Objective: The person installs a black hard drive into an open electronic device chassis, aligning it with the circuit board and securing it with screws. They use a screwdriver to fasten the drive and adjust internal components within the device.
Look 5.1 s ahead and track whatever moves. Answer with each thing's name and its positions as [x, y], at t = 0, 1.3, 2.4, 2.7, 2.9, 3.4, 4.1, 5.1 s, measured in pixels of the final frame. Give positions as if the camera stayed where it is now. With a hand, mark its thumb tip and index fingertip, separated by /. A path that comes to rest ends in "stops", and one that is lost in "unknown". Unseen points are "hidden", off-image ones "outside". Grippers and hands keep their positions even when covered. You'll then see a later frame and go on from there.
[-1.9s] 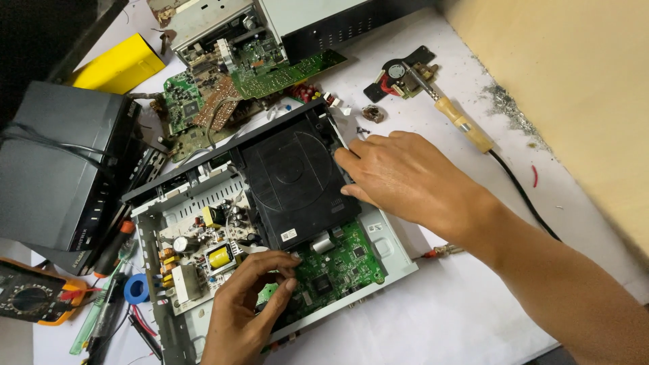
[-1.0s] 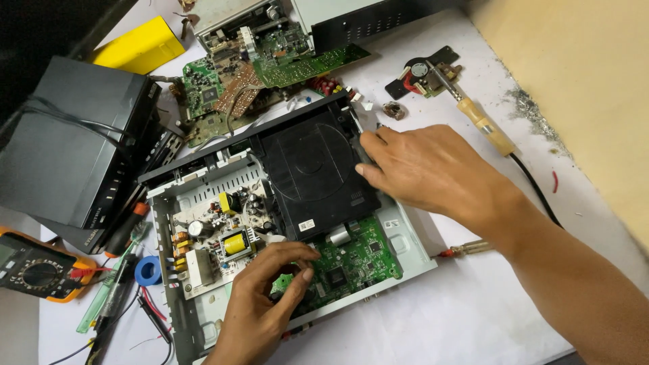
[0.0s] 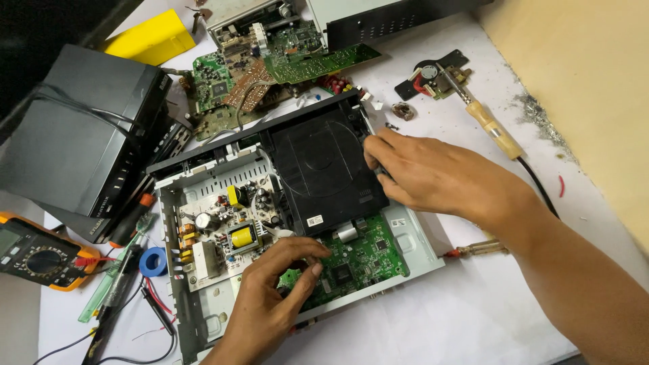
black-handled screwdriver: hidden hidden [412, 147] [415, 143] [404, 148] [402, 149] [416, 147] [383, 149]
right hand: [386, 179]/[384, 170] [371, 180]/[385, 161] [397, 167]/[406, 137] [400, 152]/[412, 143] [398, 157]/[402, 150] [395, 157]/[402, 152] [403, 157]/[412, 144] [376, 152]/[386, 144]

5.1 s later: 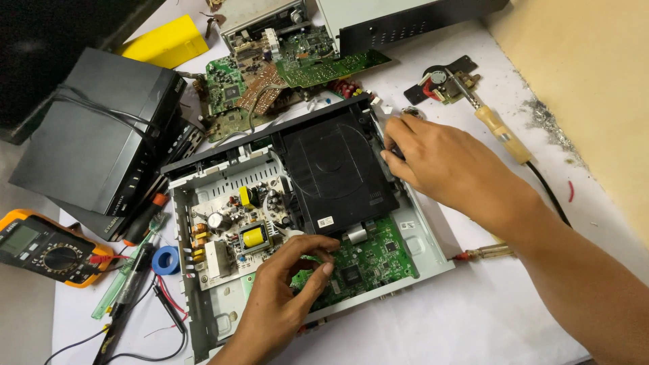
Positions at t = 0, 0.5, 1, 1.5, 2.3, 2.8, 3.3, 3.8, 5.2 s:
black-handled screwdriver: [396, 152] [392, 155] [390, 155] [390, 155] [393, 174] [363, 254] [365, 256] [357, 268] [299, 202]
left hand: [330, 263]/[340, 247] [329, 264]/[341, 248] [329, 264]/[341, 249] [329, 264]/[341, 249] [327, 264]/[337, 242] [329, 274]/[337, 248] [318, 272]/[321, 244] [315, 269]/[318, 240] [261, 226]/[261, 205]
right hand: [389, 154]/[399, 147] [386, 158]/[394, 148] [384, 159]/[391, 145] [384, 157]/[388, 140] [422, 162]/[385, 177] [345, 268]/[350, 247] [351, 270]/[352, 253] [340, 281]/[342, 266] [285, 235]/[281, 193]

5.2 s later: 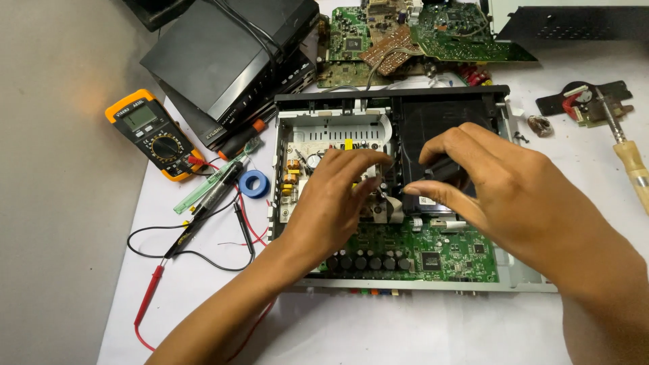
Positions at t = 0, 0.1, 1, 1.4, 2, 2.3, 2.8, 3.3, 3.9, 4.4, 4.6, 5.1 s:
black-handled screwdriver: [446, 170] [446, 167] [412, 172] [408, 175] [408, 174] [410, 174] [407, 176] [408, 176] [415, 171] [489, 143] [496, 143] [500, 162]
left hand: [379, 183]/[389, 162] [367, 198]/[390, 178] [387, 221]/[383, 218] [389, 224]/[384, 220] [386, 225]/[383, 226] [386, 232]/[387, 225] [383, 226]/[383, 226] [389, 227]/[384, 225] [389, 226]/[381, 225] [375, 231]/[399, 207] [390, 214]/[407, 188] [457, 201]/[461, 171]
right hand: [414, 199]/[429, 156] [417, 194]/[433, 153] [399, 187]/[403, 163] [395, 189]/[401, 168] [396, 189]/[403, 168] [396, 190]/[403, 165] [394, 191]/[400, 169] [395, 190]/[402, 169] [400, 184]/[404, 162] [462, 148]/[481, 132] [471, 150]/[488, 129] [472, 168]/[485, 144]

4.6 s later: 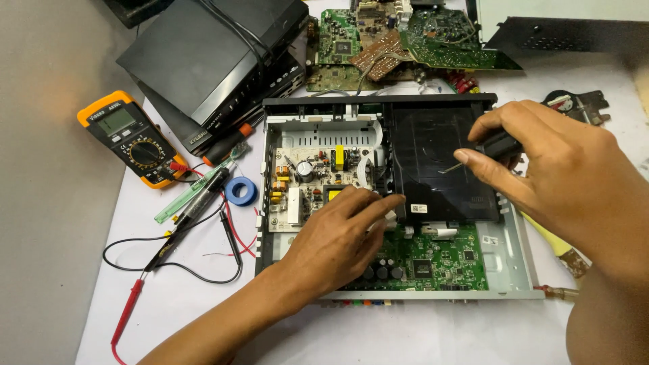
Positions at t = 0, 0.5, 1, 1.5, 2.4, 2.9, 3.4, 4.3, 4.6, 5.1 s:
black-handled screwdriver: [489, 151] [494, 172] [502, 179] [490, 202] [498, 258] [454, 240] [439, 242] [543, 260] [580, 266] [617, 291]
left hand: [382, 222]/[400, 196] [450, 210]/[454, 179] [407, 194]/[414, 174] [392, 286]/[391, 269] [384, 286]/[394, 273] [385, 278]/[392, 270] [381, 278]/[389, 270] [380, 282]/[386, 276] [381, 281]/[374, 288] [400, 280]/[382, 255]
right hand: [463, 158]/[481, 137] [467, 178]/[479, 154] [466, 190]/[487, 162] [461, 227]/[480, 189] [480, 263]/[487, 245] [447, 264]/[442, 239] [433, 249]/[418, 233] unknown

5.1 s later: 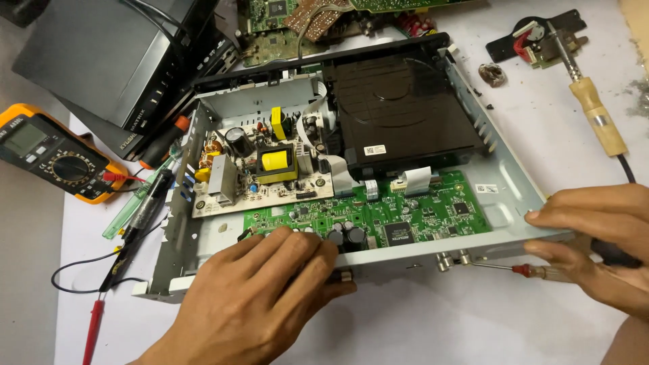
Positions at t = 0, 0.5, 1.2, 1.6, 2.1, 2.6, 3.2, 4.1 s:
open DVD player chassis: [340, 172] [334, 179] [325, 188] [329, 189] [332, 187] [313, 179] [328, 173] [308, 183]
black-handled screwdriver: [610, 251] [600, 265] [504, 266] [518, 244] [488, 206] [477, 208] [469, 210] [457, 211]
left hand: [355, 282]/[330, 257] [347, 294]/[325, 266] [335, 302]/[326, 293] [304, 312]/[274, 277] [205, 236]/[195, 233] [151, 208]/[132, 178] [111, 114]/[77, 81] [152, 209]/[150, 189]
right hand: [537, 253]/[532, 211] [527, 274]/[520, 226] [471, 292]/[466, 258] [476, 268]/[469, 236] [467, 198]/[476, 206] [462, 201]/[469, 212] [454, 202]/[451, 201] [445, 202]/[456, 196]

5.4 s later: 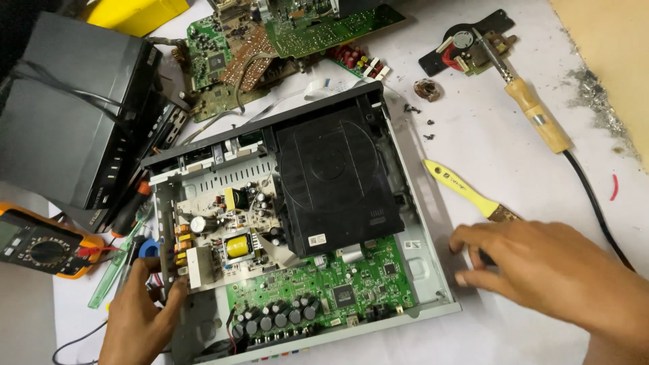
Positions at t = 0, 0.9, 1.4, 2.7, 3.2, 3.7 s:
open DVD player chassis: [292, 231] [268, 237] [283, 234] [286, 224] [285, 223] [285, 232]
black-handled screwdriver: [487, 258] [536, 251] [569, 247] [475, 289] [444, 277] [442, 280]
left hand: [184, 277]/[169, 272] [160, 296]/[151, 278] [170, 296]/[154, 277] [179, 280]/[148, 267] [176, 273]/[140, 261] [150, 276]/[127, 265]
right hand: [461, 279]/[463, 255] [494, 255]/[504, 242] [502, 259]/[497, 236] [452, 298]/[461, 287] [428, 287]/[431, 268] [427, 292]/[428, 271]

